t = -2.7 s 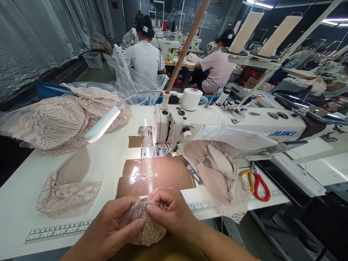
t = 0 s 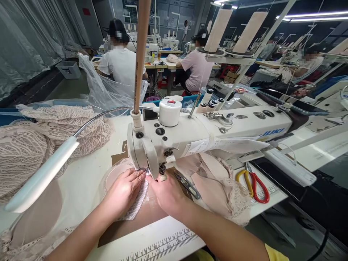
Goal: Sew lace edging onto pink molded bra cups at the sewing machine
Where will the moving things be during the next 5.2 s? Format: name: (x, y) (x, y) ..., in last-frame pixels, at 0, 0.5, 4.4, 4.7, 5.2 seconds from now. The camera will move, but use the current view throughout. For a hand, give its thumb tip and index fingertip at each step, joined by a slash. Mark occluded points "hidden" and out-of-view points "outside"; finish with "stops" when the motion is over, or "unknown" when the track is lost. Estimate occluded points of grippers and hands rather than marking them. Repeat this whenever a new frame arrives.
pink lace-covered bra cup: (30, 243) (30, 243) (144, 255) (142, 242) (136, 246)
right hand: (156, 182)/(149, 177) (158, 185)/(148, 177) outside/(148, 255) (156, 229)/(159, 205) outside/(151, 213)

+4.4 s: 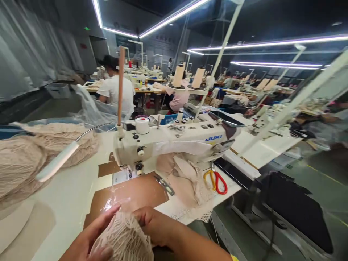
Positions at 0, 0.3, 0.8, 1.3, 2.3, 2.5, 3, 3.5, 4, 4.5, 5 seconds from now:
pink lace-covered bra cup: (123, 239) (115, 227) (109, 230) (113, 225) (115, 222) (119, 221) (105, 248) (108, 243) (109, 243) (113, 243) (57, 205)
right hand: (128, 239)/(126, 233) (132, 208)/(137, 196) (124, 245)/(130, 199) (137, 203)/(139, 206) (129, 210)/(126, 211) (138, 198)/(139, 201) (112, 246)/(113, 245) (119, 220)/(121, 228) (119, 220)/(120, 218) (120, 223)/(123, 224) (144, 189)/(145, 190)

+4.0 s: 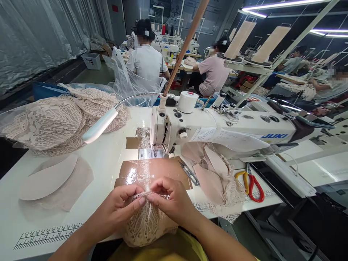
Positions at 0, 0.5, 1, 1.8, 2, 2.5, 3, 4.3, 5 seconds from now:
pink lace-covered bra cup: (147, 221) (148, 222) (96, 167) (136, 168) (137, 167) (138, 159) (136, 157) (135, 186) (135, 186)
left hand: (147, 197)/(145, 207) (148, 202)/(143, 213) (97, 156)/(93, 160) (153, 166)/(151, 176) (153, 167)/(156, 164) (152, 160)/(153, 163) (149, 157)/(150, 161) (138, 184)/(135, 156) (144, 162)/(134, 159)
right hand: (148, 196)/(149, 195) (151, 201)/(153, 202) (175, 174)/(174, 175) (161, 170)/(155, 169) (160, 167)/(155, 165) (160, 164)/(155, 158) (165, 169)/(156, 159) (147, 196)/(147, 192) (155, 174)/(156, 176)

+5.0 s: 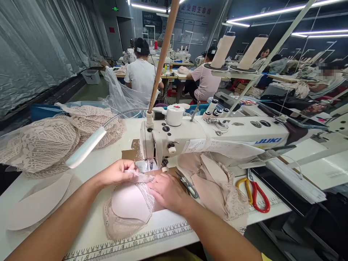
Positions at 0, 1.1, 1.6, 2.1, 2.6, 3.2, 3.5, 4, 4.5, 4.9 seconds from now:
pink lace-covered bra cup: (129, 205) (136, 203) (135, 198) (127, 190) (126, 193) (125, 191) (125, 192) (125, 191) (125, 189) (126, 187)
left hand: (139, 177)/(128, 175) (148, 183)/(151, 174) (144, 181)/(153, 172) (146, 189)/(144, 196) (142, 189)/(143, 192) (149, 196)/(156, 192) (149, 196)/(155, 191) (148, 195)/(154, 189) (143, 190)/(150, 184) (140, 184)/(151, 177)
right hand: (150, 190)/(152, 191) (159, 183)/(155, 181) (159, 182)/(155, 182) (160, 179)/(158, 184) (164, 202)/(159, 202) (166, 205)/(155, 200) (167, 202)/(157, 200) (169, 200)/(159, 196) (169, 199)/(161, 198) (164, 193)/(159, 193)

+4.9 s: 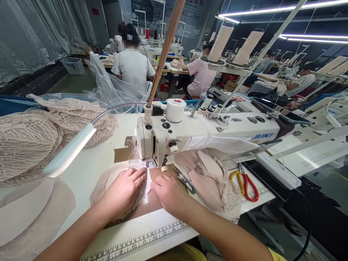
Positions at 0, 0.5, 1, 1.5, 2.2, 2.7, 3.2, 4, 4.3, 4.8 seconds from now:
pink lace-covered bra cup: (121, 188) (121, 171) (120, 167) (119, 163) (126, 192) (124, 191) (125, 184) (125, 177) (125, 174) (125, 173)
left hand: (136, 184)/(147, 176) (135, 170)/(146, 168) (139, 175)/(150, 172) (138, 170)/(148, 170) (138, 177)/(137, 181) (142, 180)/(147, 174) (140, 178)/(145, 175) (139, 176)/(148, 171) (138, 176)/(147, 170) (139, 175)/(145, 169)
right hand: (162, 191)/(157, 192) (158, 180)/(151, 178) (155, 177)/(148, 172) (155, 176)/(148, 170) (157, 174)/(151, 172) (156, 178)/(150, 175) (156, 177)/(149, 173) (154, 176)/(148, 175) (156, 178)/(152, 179) (154, 175)/(148, 172)

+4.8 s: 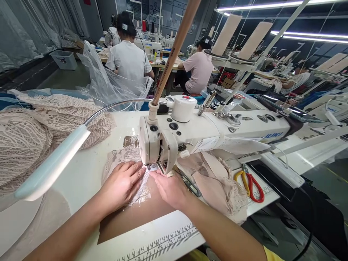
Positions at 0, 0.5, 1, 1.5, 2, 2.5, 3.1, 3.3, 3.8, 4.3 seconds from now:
left hand: (141, 179)/(146, 172) (140, 184)/(150, 181) (141, 188)/(147, 182) (141, 188)/(136, 192) (141, 182)/(134, 189) (142, 181)/(142, 181) (143, 184)/(149, 180) (145, 184)/(150, 180) stops
right hand: (157, 178)/(149, 175) (158, 184)/(150, 179) (159, 181)/(150, 176) (160, 182)/(151, 180) (162, 189)/(154, 190) (161, 190)/(152, 190) (159, 183)/(149, 179) (160, 184)/(150, 177) (159, 183)/(149, 179) (159, 180)/(152, 175)

